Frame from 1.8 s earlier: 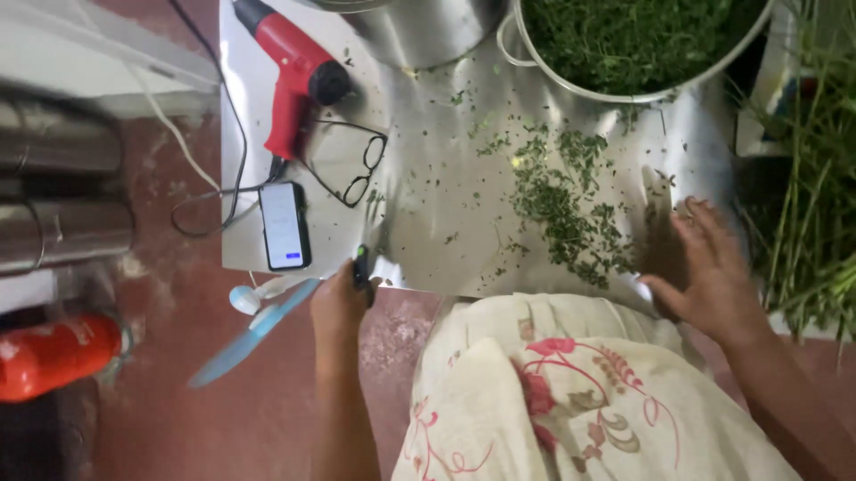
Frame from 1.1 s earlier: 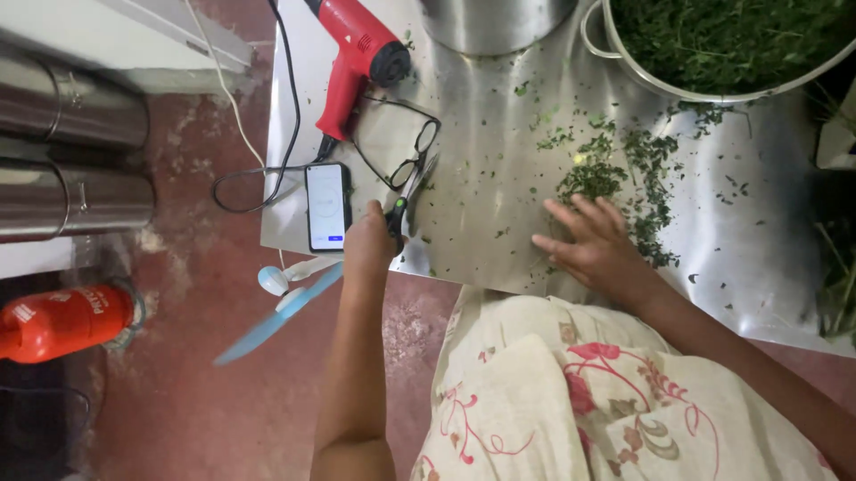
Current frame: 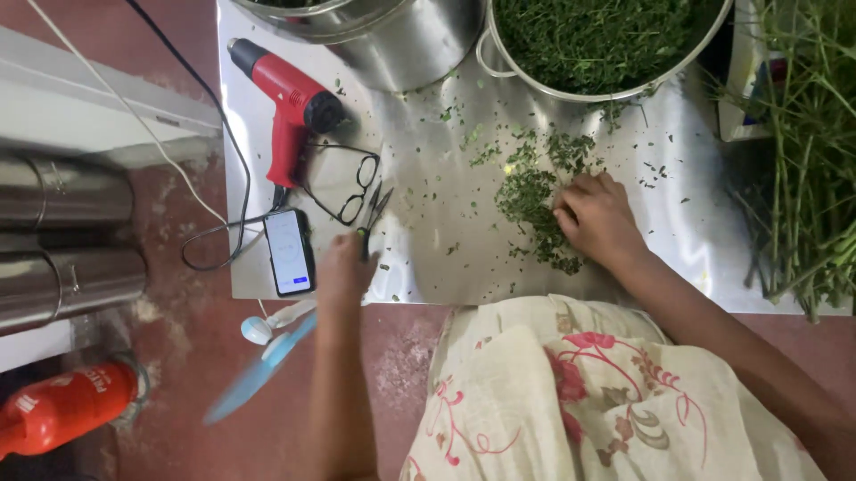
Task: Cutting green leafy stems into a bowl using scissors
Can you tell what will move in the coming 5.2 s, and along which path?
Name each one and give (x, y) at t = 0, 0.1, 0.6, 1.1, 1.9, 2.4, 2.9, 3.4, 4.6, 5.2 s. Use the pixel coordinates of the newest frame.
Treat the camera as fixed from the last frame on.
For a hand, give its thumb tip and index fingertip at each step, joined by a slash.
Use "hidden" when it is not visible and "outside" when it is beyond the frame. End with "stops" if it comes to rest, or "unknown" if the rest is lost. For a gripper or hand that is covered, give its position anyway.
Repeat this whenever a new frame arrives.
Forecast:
black and green scissors: (368, 224) (363, 234) (363, 234) (363, 234) (362, 231) (435, 243) (524, 198) (573, 101) (428, 198) (411, 259)
small pile of leaf clippings: (542, 203) (543, 206) (567, 214) (547, 200) stops
thin green sprig: hidden hidden hidden (594, 189) (576, 163) (584, 150) (584, 82) (618, 40) hidden hidden
left hand: (376, 258)/(358, 245) (419, 250)/(411, 234) (546, 215)/(545, 196) (501, 196)/(508, 179) (358, 274)/(344, 251) (448, 278)/(443, 244) (519, 245)/(548, 213) (568, 161)/(584, 133) (449, 233)/(444, 195) (415, 302)/(394, 260)
right hand: (556, 210)/(561, 208) (559, 217)/(562, 214) (593, 216)/(595, 211) (597, 196)/(599, 197) (588, 176)/(582, 165) (590, 161)/(592, 155) (591, 93)/(608, 89) (626, 52)/(642, 45) outside (578, 149)/(582, 133)

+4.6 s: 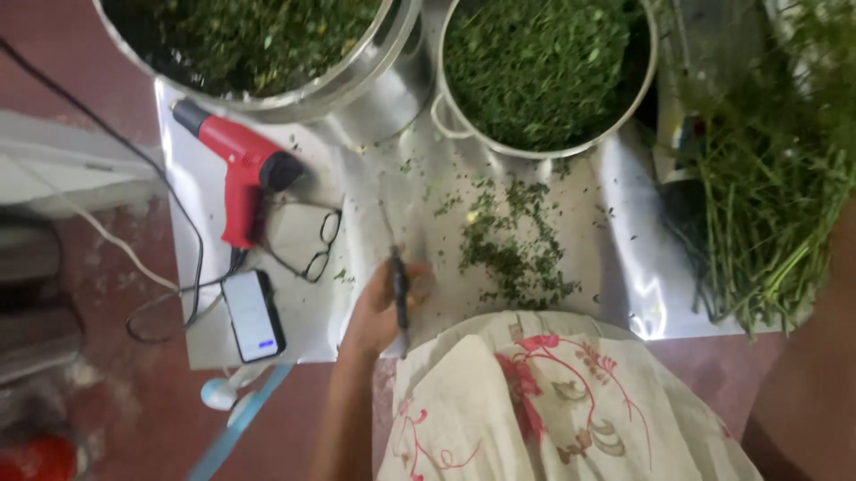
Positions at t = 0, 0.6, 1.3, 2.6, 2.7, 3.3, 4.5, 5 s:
black and green scissors: (396, 265) (382, 314) (380, 298) (379, 301) (378, 304) (379, 307) (367, 316) (309, 387)
small pile of leaf clippings: (515, 251) (515, 251) (515, 251) (515, 251) (515, 251) (493, 251) (457, 263) (475, 259)
left hand: (419, 297)/(410, 254) (389, 355)/(364, 316) (376, 333)/(363, 310) (371, 339)/(361, 312) (371, 341)/(360, 310) (394, 347)/(369, 328) (371, 362)/(382, 331) (344, 415)/(319, 393)
right hand: (791, 160)/(819, 141) (533, 201)/(535, 187) (598, 166)/(614, 145) (569, 54)/outside (560, 68)/(573, 2) (502, 290)/(485, 235) (478, 264)/(466, 244) (343, 344)/(333, 317)

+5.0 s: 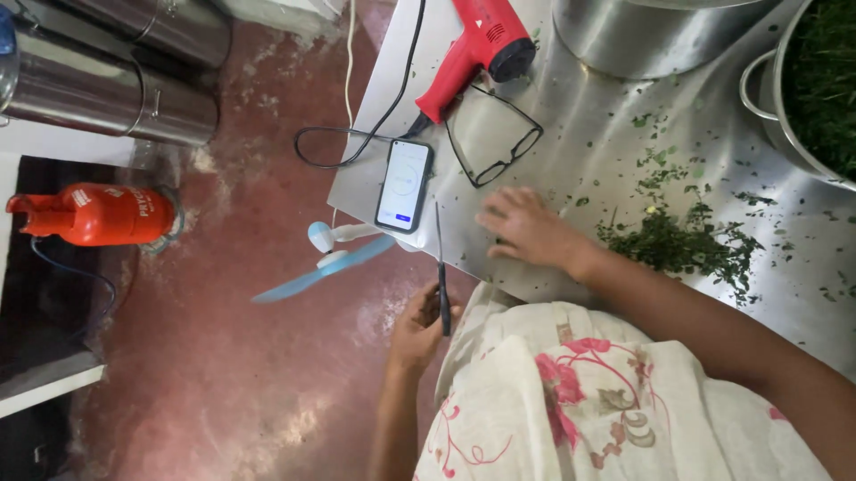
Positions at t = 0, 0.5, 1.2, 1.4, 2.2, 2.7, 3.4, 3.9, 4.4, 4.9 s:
black and green scissors: (441, 271) (479, 231) (503, 222) stops
red heat gun: (479, 40) (479, 40) (481, 17) outside outside stops
black-framed eyeglasses: (502, 147) (502, 147) (502, 147) (502, 147) (515, 127) (507, 108) (534, 83) stops
left hand: (460, 313)/(443, 281) (469, 270)/(463, 230) (475, 62)/(464, 48) (467, 39)/(461, 19) (490, 160)/(501, 162) (501, 156)/(514, 147) (463, 90)/(477, 71) (528, 58)/(546, 26) (479, 84)/(494, 78) (579, 116)/(619, 99)
right hand: (483, 251)/(484, 223) (635, 225)/(630, 227) (747, 276)/(739, 263) (736, 277)/(729, 264) (703, 252)/(698, 241) (704, 253)/(696, 242) (711, 252)/(700, 243) (718, 262)/(707, 254) (715, 265)/(706, 256) (712, 274)/(704, 262)

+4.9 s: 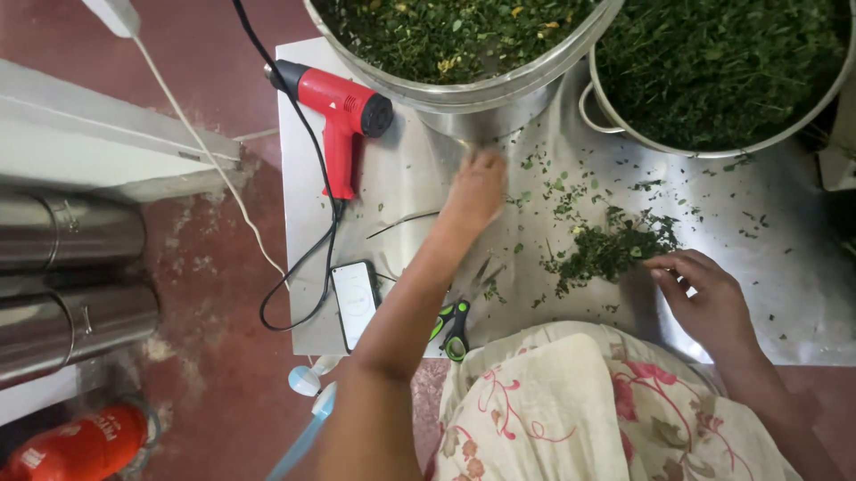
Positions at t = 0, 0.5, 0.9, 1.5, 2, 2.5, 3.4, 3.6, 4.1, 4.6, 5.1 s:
small pile of leaf clippings: (611, 251) (611, 251) (611, 251) (611, 251) (611, 251) (612, 253) (606, 233) (603, 232) (580, 251) stops
left hand: (479, 191)/(504, 162) (538, 170)/(544, 138) (514, 130)/(529, 113) (476, 138)/(490, 129) (489, 159)/(507, 117) (570, 224)/(599, 192) (642, 281)/(645, 217) (613, 253)/(615, 235) outside (538, 302)/(513, 270) (546, 252)/(547, 232)
right hand: (657, 274)/(645, 265) (666, 281)/(655, 272) (656, 274)/(645, 270) (662, 272)/(650, 267) (668, 274)/(657, 267) (751, 257)/(784, 228) (744, 247)/(738, 234) (767, 247)/(754, 239) (798, 244)/(783, 241) (703, 272)/(695, 238) (636, 203)/(620, 192)

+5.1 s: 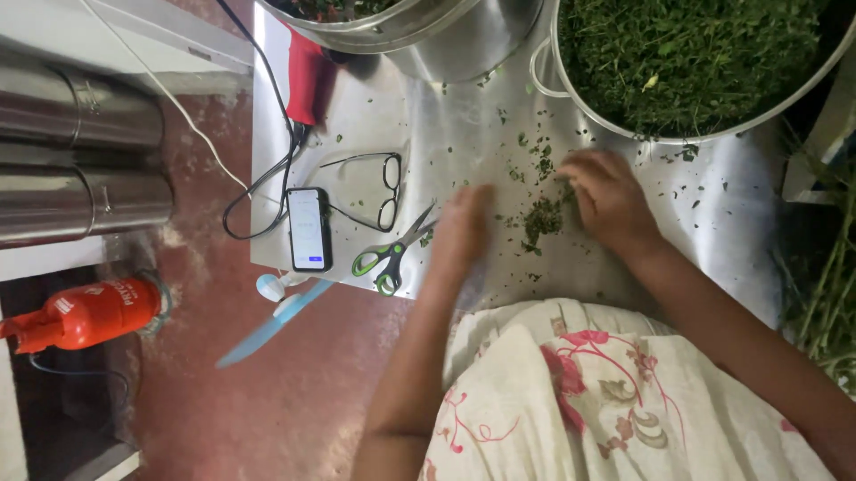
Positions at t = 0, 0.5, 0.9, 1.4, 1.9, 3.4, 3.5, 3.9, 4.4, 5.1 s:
small pile of leaf clippings: (540, 218) (540, 218) (546, 215) (542, 202) (537, 216) (559, 213) (552, 231) stops
left hand: (484, 214)/(489, 195) (488, 144)/(496, 130) (508, 212)/(517, 197) (427, 260)/(420, 244) (460, 258)/(452, 239) (572, 201)/(583, 199) (588, 153)/(606, 153) (534, 167)/(553, 168) (499, 251)/(501, 211) (490, 222)/(499, 203)
right hand: (571, 181)/(558, 167) (579, 170)/(563, 150) (555, 144)/(540, 122) (506, 238)/(485, 217) (625, 248)/(612, 230) (647, 238)/(640, 222) (647, 240)/(641, 225) (649, 237)/(641, 220) (624, 237)/(621, 215) (631, 244)/(627, 221)

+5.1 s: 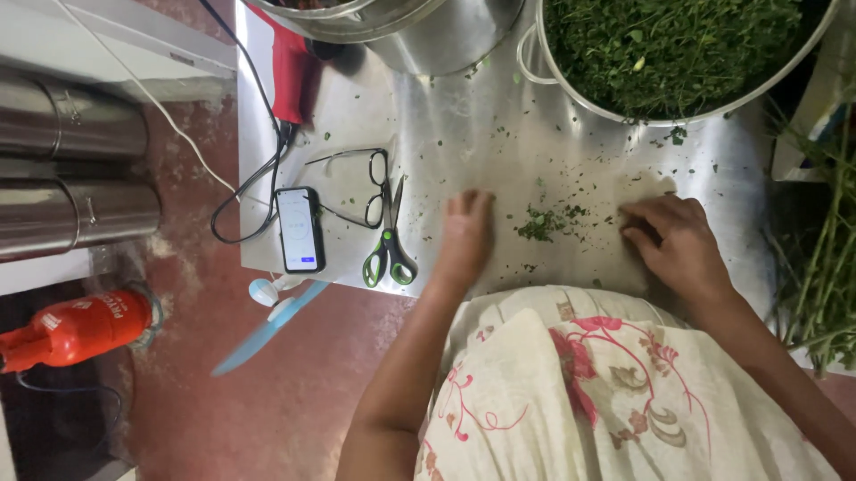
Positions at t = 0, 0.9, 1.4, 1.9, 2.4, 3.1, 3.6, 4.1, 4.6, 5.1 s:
black and green scissors: (389, 237) (390, 229) (371, 228) (366, 236) stops
round steel pan of chopped green and yellow leaves: (334, 5) (334, 5) (334, 5) (334, 5) (334, 5) outside (432, 254) (479, 222) stops
small pile of leaf clippings: (544, 223) (552, 222) (569, 221) hidden hidden (571, 221) (571, 221) hidden hidden hidden
left hand: (485, 215)/(494, 195) (409, 252)/(404, 238) (385, 253)/(378, 237) (458, 240)/(457, 219) (320, 41)/(348, 53) (353, 189)/(297, 165) (400, 318)/(380, 290) (435, 293)/(382, 263) (462, 229)/(467, 212) (455, 182)/(455, 160)
right hand: (627, 231)/(623, 209) (559, 186)/(545, 171) (590, 221)/(579, 200) (539, 216)/(519, 204) (557, 217)/(551, 207) (648, 228)/(645, 226) (652, 203)/(650, 204) (489, 279)/(457, 221) (521, 215)/(507, 191) (566, 202)/(555, 194)

